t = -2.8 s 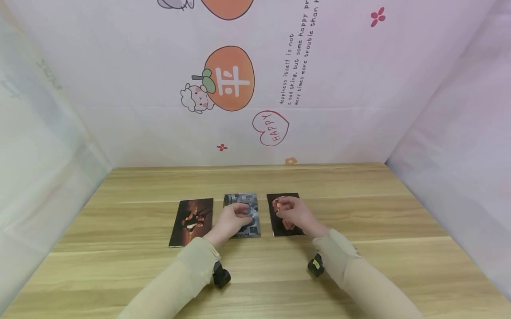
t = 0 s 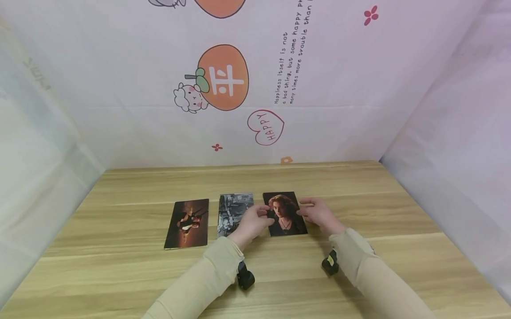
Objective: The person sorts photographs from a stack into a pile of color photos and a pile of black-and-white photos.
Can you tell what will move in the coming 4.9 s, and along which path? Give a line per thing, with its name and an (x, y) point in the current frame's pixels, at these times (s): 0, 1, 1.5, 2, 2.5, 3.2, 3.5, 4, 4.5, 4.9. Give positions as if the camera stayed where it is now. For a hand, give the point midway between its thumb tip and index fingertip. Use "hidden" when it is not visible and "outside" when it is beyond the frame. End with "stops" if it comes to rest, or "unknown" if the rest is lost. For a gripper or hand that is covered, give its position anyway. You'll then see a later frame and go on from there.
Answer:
color portrait photo of a red-haired person: (284, 214) (281, 212) (273, 211) (265, 213) (256, 215) (239, 215) (231, 215) (214, 216) (199, 217) (190, 219)
left hand: (277, 215) (269, 211) (260, 212) (252, 213) (242, 216) (226, 216) (217, 215) (199, 218) (186, 220) (178, 220)
right hand: (304, 206) (302, 206) (294, 206) (287, 207) (277, 209) (262, 208) (254, 207) (236, 208) (222, 208) (214, 210)

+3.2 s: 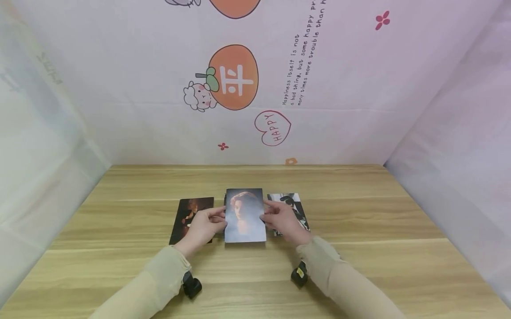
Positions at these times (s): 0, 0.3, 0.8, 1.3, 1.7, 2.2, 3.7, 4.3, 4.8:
color portrait photo of a red-haired person: (244, 214) (237, 214) (219, 215) (205, 215) (195, 216) (193, 218) stops
left hand: (231, 215) (222, 214) (204, 216) (191, 217) (183, 218) (182, 219) (180, 214) (200, 210) (215, 207)
right hand: (267, 208) (259, 207) (241, 207) (228, 207) (219, 209) (215, 210) (217, 208) (230, 207) (244, 211)

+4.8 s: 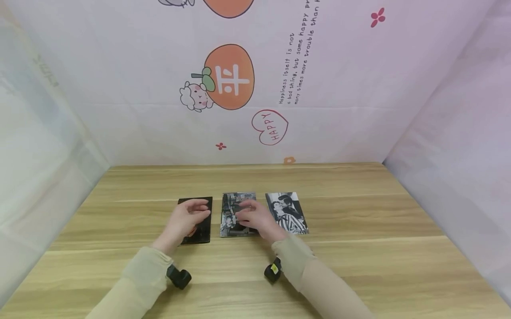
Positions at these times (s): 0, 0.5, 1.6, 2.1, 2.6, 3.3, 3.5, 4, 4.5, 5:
black-and-white photo of a kissing couple: (287, 213) (287, 213) (287, 213) (287, 213) (286, 213) (287, 212) (288, 212) (280, 211) (274, 212) (265, 213)
left hand: (213, 207) (237, 208) (268, 211) (275, 212) (276, 210) (277, 211) (277, 213) (269, 210) (262, 210) (253, 211)
right hand: (242, 210) (266, 205) (304, 206) (308, 207) (307, 208) (307, 209) (307, 209) (302, 207) (296, 208) (287, 209)

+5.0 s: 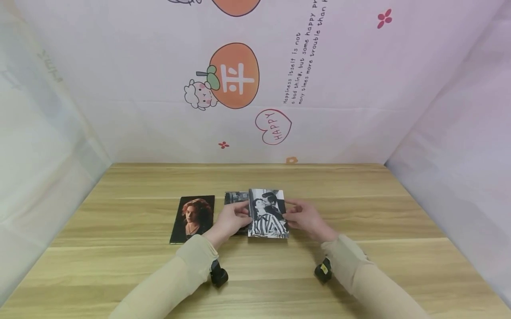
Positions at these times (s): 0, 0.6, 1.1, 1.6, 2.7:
black-and-white photo of a kissing couple: (267, 213) (258, 213) (250, 212) (244, 210) (242, 214)
left hand: (256, 211) (245, 210) (238, 210) (232, 208) (232, 214)
right hand: (289, 209) (278, 209) (271, 207) (264, 205) (262, 210)

